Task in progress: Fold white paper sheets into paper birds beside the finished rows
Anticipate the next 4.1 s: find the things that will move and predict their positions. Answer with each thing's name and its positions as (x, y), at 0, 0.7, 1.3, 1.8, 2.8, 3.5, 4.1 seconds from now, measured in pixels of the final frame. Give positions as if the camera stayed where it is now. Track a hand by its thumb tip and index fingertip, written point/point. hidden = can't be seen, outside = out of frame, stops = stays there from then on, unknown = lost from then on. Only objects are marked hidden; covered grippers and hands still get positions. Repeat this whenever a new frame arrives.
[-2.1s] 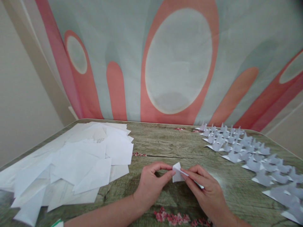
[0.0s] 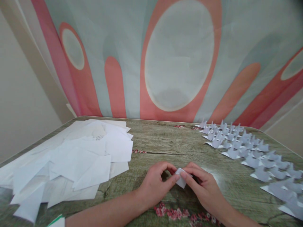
small folded white paper: (181, 178) (181, 183) (178, 175) (179, 176) (172, 170) (172, 173) (173, 175)
left hand: (177, 176)/(177, 173) (179, 178)/(180, 182) (174, 171)/(175, 176) (176, 172)/(177, 177) (171, 162)/(173, 167) (174, 166)/(176, 168) (179, 169)/(179, 169)
right hand: (183, 174)/(178, 178) (183, 174)/(183, 180) (178, 176)/(181, 184) (177, 180)/(183, 189) (184, 172)/(180, 169) (179, 177)/(179, 180) (180, 176)/(182, 183)

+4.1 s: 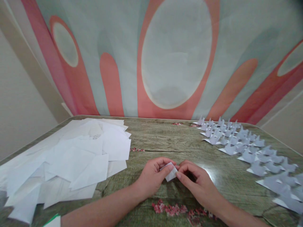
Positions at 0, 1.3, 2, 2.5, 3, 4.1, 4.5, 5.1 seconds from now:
small folded white paper: (171, 172) (170, 172) (175, 171) (175, 172) (174, 167) (173, 156) (174, 162) (177, 160)
left hand: (176, 167)/(176, 166) (176, 166)/(174, 161) (177, 168)/(177, 159) (178, 168)/(177, 158) (176, 162)/(174, 152) (173, 153)/(174, 156) (175, 157)/(174, 162) (174, 153)/(175, 165)
right hand: (178, 173)/(180, 180) (177, 172)/(180, 177) (172, 176)/(168, 179) (172, 175)/(170, 184) (172, 174)/(175, 183) (173, 163)/(174, 168) (177, 157)/(176, 158) (180, 154)/(179, 157)

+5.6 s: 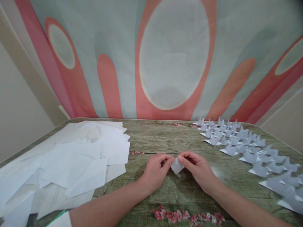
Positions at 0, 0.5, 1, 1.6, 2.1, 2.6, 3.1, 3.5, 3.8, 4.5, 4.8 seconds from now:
small folded white paper: (177, 166) (177, 167) (177, 169) (176, 167) (176, 164) (173, 159) (173, 157) (175, 161) (177, 163) (179, 161) (178, 159)
left hand: (174, 159)/(176, 164) (174, 162)/(175, 165) (178, 165)/(177, 172) (177, 169)/(176, 172) (177, 169)/(175, 174) (175, 163)/(174, 167) (175, 162)/(176, 165) (177, 164)/(171, 172) (178, 166)/(171, 172) (179, 167)/(174, 171) (176, 164)/(172, 171)
right hand: (179, 158)/(178, 161) (178, 161)/(177, 164) (178, 164)/(178, 168) (177, 162)/(177, 165) (178, 159)/(179, 162) (178, 160)/(175, 165) (179, 159)/(181, 166) (178, 162)/(176, 162) (179, 161)/(178, 165) (181, 157)/(180, 162) (182, 154)/(181, 161)

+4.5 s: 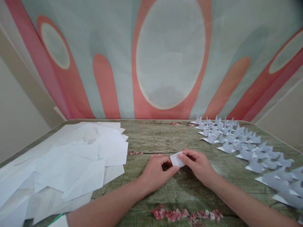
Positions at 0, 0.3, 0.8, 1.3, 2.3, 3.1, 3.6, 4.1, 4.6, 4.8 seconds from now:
small folded white paper: (177, 160) (177, 158) (177, 156) (176, 155) (172, 153) (172, 153) (172, 153) (172, 152) (173, 156) (171, 158)
left hand: (177, 166)/(172, 171) (175, 163)/(171, 170) (172, 160)/(173, 163) (175, 165)/(176, 156) (168, 156)/(171, 155) (168, 156)/(171, 154) (169, 156)/(172, 153) (169, 157)/(171, 153) (169, 161)/(173, 159) (170, 166)/(171, 160)
right hand: (179, 156)/(178, 161) (181, 154)/(180, 160) (183, 153)/(180, 147) (181, 154)/(176, 151) (183, 158)/(176, 153) (181, 158)/(176, 154) (180, 158)/(177, 153) (180, 158)/(177, 153) (181, 160)/(177, 157) (180, 163)/(175, 161)

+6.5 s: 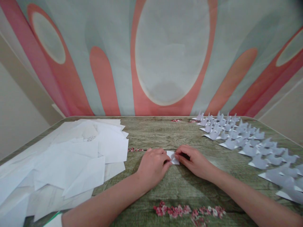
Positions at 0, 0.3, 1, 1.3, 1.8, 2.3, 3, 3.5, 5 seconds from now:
left hand: (172, 163)/(172, 164) (170, 162)/(170, 162) (173, 179)/(173, 163) (174, 180)/(173, 163) (175, 180)/(171, 164) (173, 182)/(175, 166) (174, 181)/(172, 162) (174, 178)/(173, 165) (165, 162)/(170, 152)
right hand: (177, 156)/(176, 159) (177, 155)/(176, 159) (176, 154)/(176, 157) (176, 155)/(176, 157) (176, 156)/(176, 157) (176, 156)/(176, 157) (177, 156)/(176, 156) (178, 154)/(176, 154) (181, 165)/(176, 160)

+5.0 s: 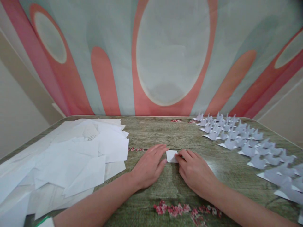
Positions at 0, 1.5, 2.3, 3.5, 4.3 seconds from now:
small folded white paper: (172, 156) (174, 165) (175, 165) (174, 164) (172, 164)
left hand: (166, 162)/(170, 151) (172, 171)/(172, 171) (172, 165)/(172, 168) (171, 164)/(172, 166) (169, 168)/(170, 165)
right hand: (181, 164)/(176, 159) (177, 166)/(171, 165) (180, 168)/(172, 165) (197, 183)/(175, 170) (196, 183)/(174, 170)

